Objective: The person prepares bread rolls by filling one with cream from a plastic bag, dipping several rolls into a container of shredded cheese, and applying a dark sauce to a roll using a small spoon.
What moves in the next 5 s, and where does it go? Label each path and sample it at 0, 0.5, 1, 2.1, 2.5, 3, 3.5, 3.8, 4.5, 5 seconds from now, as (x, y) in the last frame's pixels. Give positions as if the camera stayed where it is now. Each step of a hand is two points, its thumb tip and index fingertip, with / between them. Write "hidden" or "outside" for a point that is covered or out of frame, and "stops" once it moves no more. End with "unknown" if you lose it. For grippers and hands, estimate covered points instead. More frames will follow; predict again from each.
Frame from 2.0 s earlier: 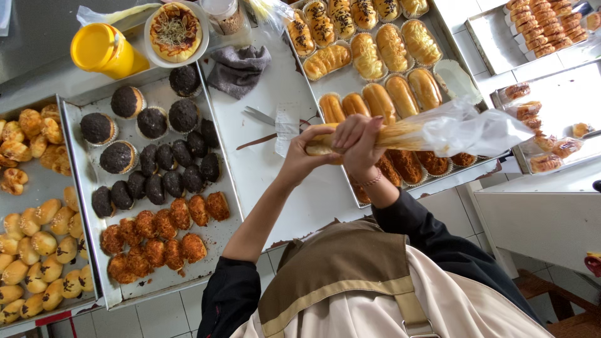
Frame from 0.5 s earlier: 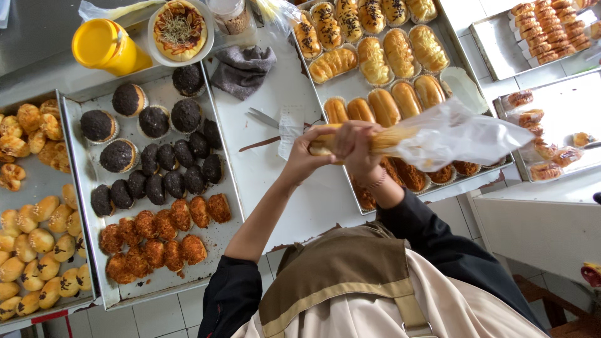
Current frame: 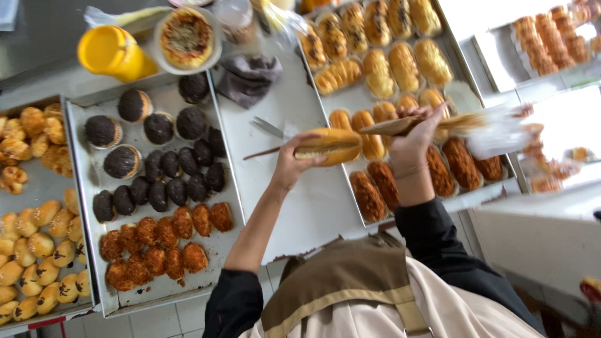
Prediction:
plastic piping bag with brown filling: (441, 126) outside outside outside stops
long split bread roll: (328, 147) (253, 176) (246, 172) (453, 94) (458, 103) stops
small pizza on a white plate: (186, 39) (186, 39) (186, 39) (186, 39) (186, 39) (188, 39) outside (133, 0) stops
small clear plastic jar: (235, 19) (235, 19) (235, 19) (235, 19) (235, 19) (235, 19) (235, 19) (235, 19) (223, 23) (162, 47)
left hand: (325, 160)/(321, 138) (251, 188)/(240, 168) (240, 182)/(232, 167) (386, 120)/(373, 105) (288, 150)/(277, 142) (196, 75)/(196, 75) (98, 57)/(102, 76) (121, 65)/(101, 68) (103, 61)/(64, 62) (136, 68)/(107, 41)
right hand: (448, 107)/(423, 113) outside outside (449, 106)/(464, 92) (318, 86)/(320, 56) (213, 51)/(216, 50) (177, 5)/outside outside (201, 31)/outside (162, 67)/(146, 29)

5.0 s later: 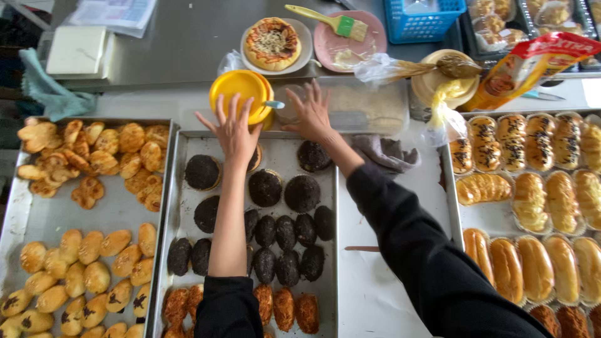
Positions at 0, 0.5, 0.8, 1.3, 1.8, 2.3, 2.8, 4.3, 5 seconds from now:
clear lidded box of shredded cheese: (357, 106) (363, 108) (366, 107) (394, 137) (403, 330) (390, 316) (390, 316) (396, 303) (384, 293)
grey cloth: (387, 155) (387, 155) (387, 155) (387, 155) (387, 155) (373, 164) (400, 169) stops
left hand: (262, 124)/(249, 97) (333, 129)/(313, 114) (329, 121)/(306, 105) (337, 124)/(312, 105) (386, 276)/(371, 255) (376, 315)/(357, 291) (414, 337)/(373, 302) outside/(399, 298) outside/(393, 295)
right hand: (286, 128)/(289, 89) (397, 95)/(407, 103) (400, 92)/(391, 101) (411, 158)/(399, 152) outside (398, 169)/(404, 144) (422, 211)/(466, 186) (424, 311)/(430, 304) (422, 307)/(415, 306)

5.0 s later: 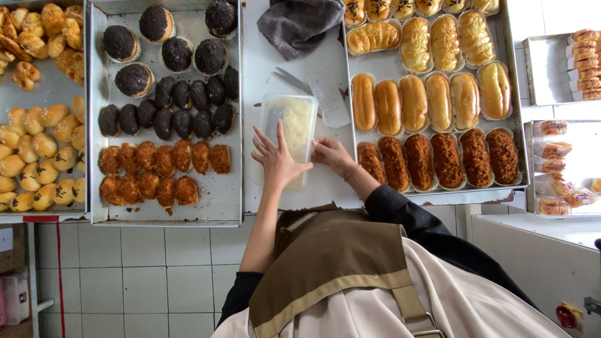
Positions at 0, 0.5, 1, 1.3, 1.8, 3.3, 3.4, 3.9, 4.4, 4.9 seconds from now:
long split bread roll: (363, 101) (363, 101) (363, 101) (363, 101) (364, 112) (279, 145) (279, 146) (279, 151) (276, 153) (287, 149)
left hand: (310, 166)/(277, 120) (320, 167)/(283, 122) (274, 160)/(239, 120) (228, 160)/(192, 140) (299, 144)/(277, 127) (266, 147)/(250, 130) (265, 146)/(252, 130) (259, 150)/(251, 136) (261, 154)/(251, 139) (271, 159)/(257, 139)
right hand: (314, 142)/(312, 146) (318, 142)/(317, 145) (291, 134)/(282, 134) (331, 101)/(335, 86) (359, 98)/(364, 83) (299, 143)/(290, 130) (297, 146)/(287, 132) (295, 146)/(284, 134) (289, 153)/(278, 139) (300, 132)/(291, 132)

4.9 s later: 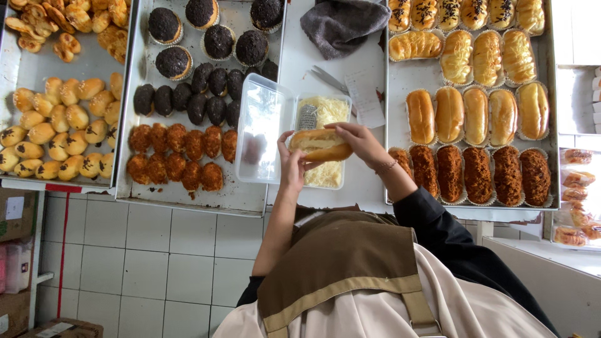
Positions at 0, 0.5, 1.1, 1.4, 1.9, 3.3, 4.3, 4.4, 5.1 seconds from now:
long split bread roll: (320, 145) (307, 137) (291, 125) (291, 130) (291, 137) (316, 137) (318, 137) (316, 136) (309, 132)
left hand: (304, 153)/(291, 131) (292, 144)/(281, 129) (269, 135)/(259, 124) (272, 141)/(259, 125) (277, 143)/(262, 126) (309, 139)/(298, 116) (311, 141)/(298, 115) (307, 141)/(295, 115) (302, 130)/(292, 115)
right hand: (338, 129)/(327, 128) (349, 117)/(345, 114) (321, 133)/(321, 114) (324, 133)/(325, 116) (328, 118)/(328, 111) (317, 132)/(314, 128) (311, 122)/(307, 118) (311, 121)/(310, 120) (309, 131)/(305, 124)

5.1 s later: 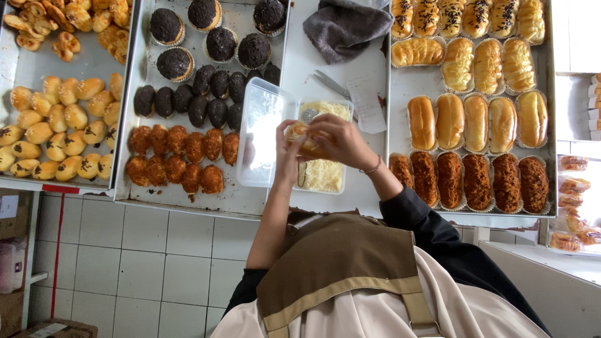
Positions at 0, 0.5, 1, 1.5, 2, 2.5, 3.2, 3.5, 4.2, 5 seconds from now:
long split bread roll: (312, 139) (302, 133) (304, 138) (307, 137) (291, 136) (289, 138) (299, 134) (303, 137) stops
left hand: (304, 136)/(294, 121) (296, 131)/(269, 126) (293, 139)/(271, 133) (298, 143)/(277, 136) (284, 142)/(260, 136) (293, 142)/(258, 139) (301, 137)/(274, 129) (296, 136)/(276, 132) (305, 133)/(276, 128) (294, 126)/(274, 127)
right hand: (312, 138)/(308, 131) (312, 144)/(310, 128) (314, 140)/(311, 127) (323, 125)/(320, 121) (328, 149)/(334, 134) (328, 153)/(333, 148) (312, 141)/(317, 138) (313, 148)/(320, 128) (314, 146)/(316, 138) (309, 146)/(312, 127)

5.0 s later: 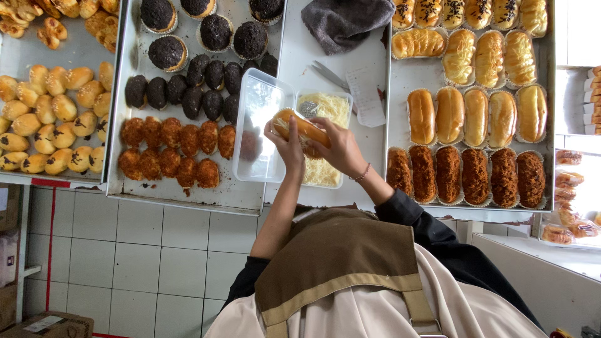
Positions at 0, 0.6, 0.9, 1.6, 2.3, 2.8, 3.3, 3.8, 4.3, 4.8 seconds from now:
long split bread roll: (301, 131) (306, 132) (306, 135) (305, 133) (309, 132) (303, 133) (312, 133) (325, 135) (405, 115) (399, 118)
left hand: (293, 119)/(272, 120) (294, 119)/(276, 118) (296, 127)/(271, 128) (302, 123)/(281, 125) (305, 124)/(282, 127) (295, 124)/(273, 129) (304, 126)/(280, 129) (308, 122)/(302, 119) (327, 122)/(321, 110) (321, 129)/(314, 119)
right hand: (308, 140)/(312, 121) (316, 137)/(319, 120) (318, 140)/(316, 123) (314, 153)/(322, 142) (315, 154)/(312, 142) (320, 154)/(322, 143) (314, 157)/(322, 121) (325, 158)/(335, 127) (398, 125)/(421, 113) (419, 120)/(445, 108)

